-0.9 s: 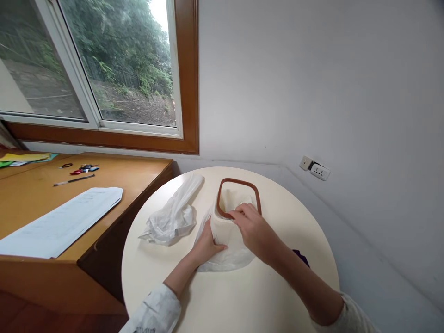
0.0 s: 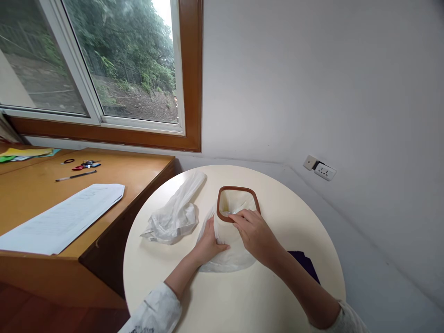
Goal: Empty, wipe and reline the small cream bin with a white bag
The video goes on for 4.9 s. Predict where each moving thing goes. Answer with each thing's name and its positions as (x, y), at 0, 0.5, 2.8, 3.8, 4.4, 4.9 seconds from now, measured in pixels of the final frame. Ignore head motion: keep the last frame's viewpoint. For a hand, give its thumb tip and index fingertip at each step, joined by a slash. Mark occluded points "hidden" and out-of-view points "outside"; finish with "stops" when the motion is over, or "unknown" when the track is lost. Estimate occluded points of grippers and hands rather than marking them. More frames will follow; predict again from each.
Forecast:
right hand: (241, 222)/(229, 218) (251, 217)/(241, 218) (231, 206)/(225, 196) (247, 221)/(241, 224) stops

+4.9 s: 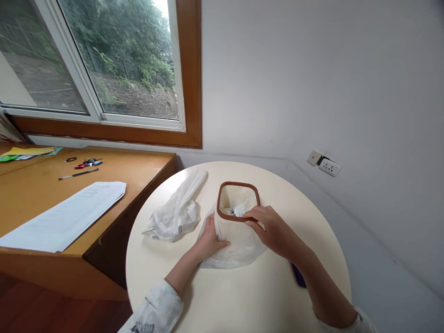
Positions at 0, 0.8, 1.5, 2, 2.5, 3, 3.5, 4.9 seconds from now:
left hand: (228, 244)/(222, 212) (228, 243)/(220, 211) (225, 244)/(220, 209) (232, 181)/(234, 174) (242, 188)/(234, 181) (232, 191)/(228, 182) (227, 194)/(225, 181) (210, 205)/(210, 198)
right hand: (250, 220)/(243, 222) (226, 198)/(229, 184) (226, 199)/(229, 185) (227, 201)/(229, 184) (237, 197)/(231, 184) (242, 191)/(238, 183) (245, 192)/(241, 181) (265, 197)/(256, 189)

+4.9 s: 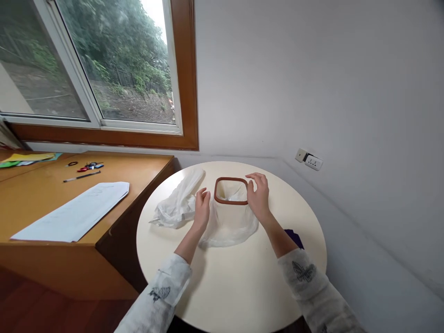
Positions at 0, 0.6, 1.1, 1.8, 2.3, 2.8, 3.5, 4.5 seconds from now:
small cream bin lined with a white bag: (231, 211) (228, 209) (226, 205) (218, 193) (214, 186) (213, 185) (211, 181) (211, 177)
brown square bin rim ring: (232, 191) (231, 191) (228, 187) (221, 177) (216, 172) (216, 171) (214, 168) (212, 163)
left hand: (208, 193)/(207, 189) (205, 233)/(210, 232) (206, 235)/(212, 235) stops
right hand: (253, 183)/(245, 177) (233, 211)/(232, 198) (229, 207)/(229, 194) (222, 196)/(222, 184) (217, 190)/(217, 178) (217, 188)/(217, 177) (215, 185)/(215, 173) (233, 191)/(232, 178)

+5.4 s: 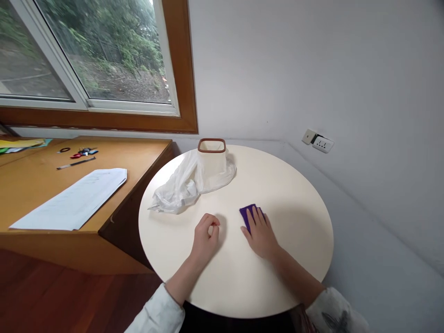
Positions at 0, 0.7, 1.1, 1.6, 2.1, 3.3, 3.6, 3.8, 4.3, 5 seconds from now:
folded purple cloth: (251, 218) (208, 196) stops
left hand: (214, 228)/(219, 229) (210, 222)/(213, 226) (203, 219)/(207, 219) (211, 226)/(216, 227) (212, 227)/(217, 228) unknown
right hand: (243, 227)/(248, 210) (198, 204)/(204, 190) (206, 203)/(203, 194) (253, 238)/(245, 228) (255, 237)/(246, 229) unknown

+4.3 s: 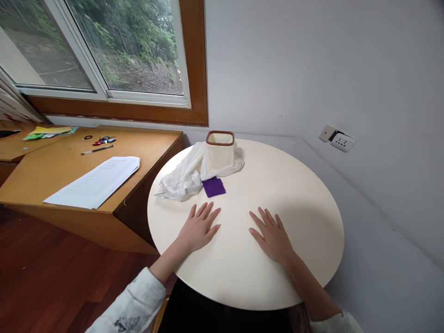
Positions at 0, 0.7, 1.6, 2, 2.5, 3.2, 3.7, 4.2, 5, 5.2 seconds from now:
folded purple cloth: (214, 187) (214, 187) (214, 187) (214, 187) (214, 186) (246, 211) (246, 210) (245, 209) (244, 208) (248, 205)
left hand: (218, 226)/(221, 209) (218, 226)/(221, 209) (218, 227)/(221, 209) (214, 219)/(218, 211) (221, 194)/(221, 186) (248, 217)/(253, 210) (235, 210)/(237, 211) (219, 200)/(219, 202) (214, 204)/(211, 203) (213, 205)/(211, 204)

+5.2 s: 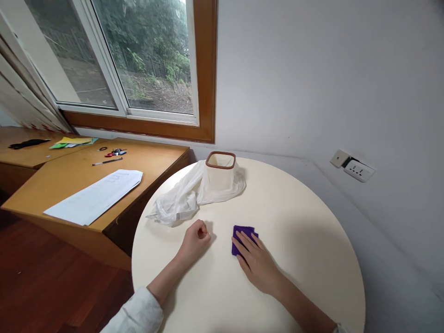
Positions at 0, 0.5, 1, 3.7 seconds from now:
brown square bin rim ring: (221, 160) (221, 160) (221, 160) (233, 210)
folded purple cloth: (243, 240) (299, 242) (301, 241) (293, 236)
left hand: (205, 236)/(202, 235) (208, 236)/(204, 236) (214, 235)/(206, 238) unknown
right hand: (240, 255)/(231, 238) (289, 251)/(287, 234) (282, 242)/(279, 228) (246, 232)/(238, 229)

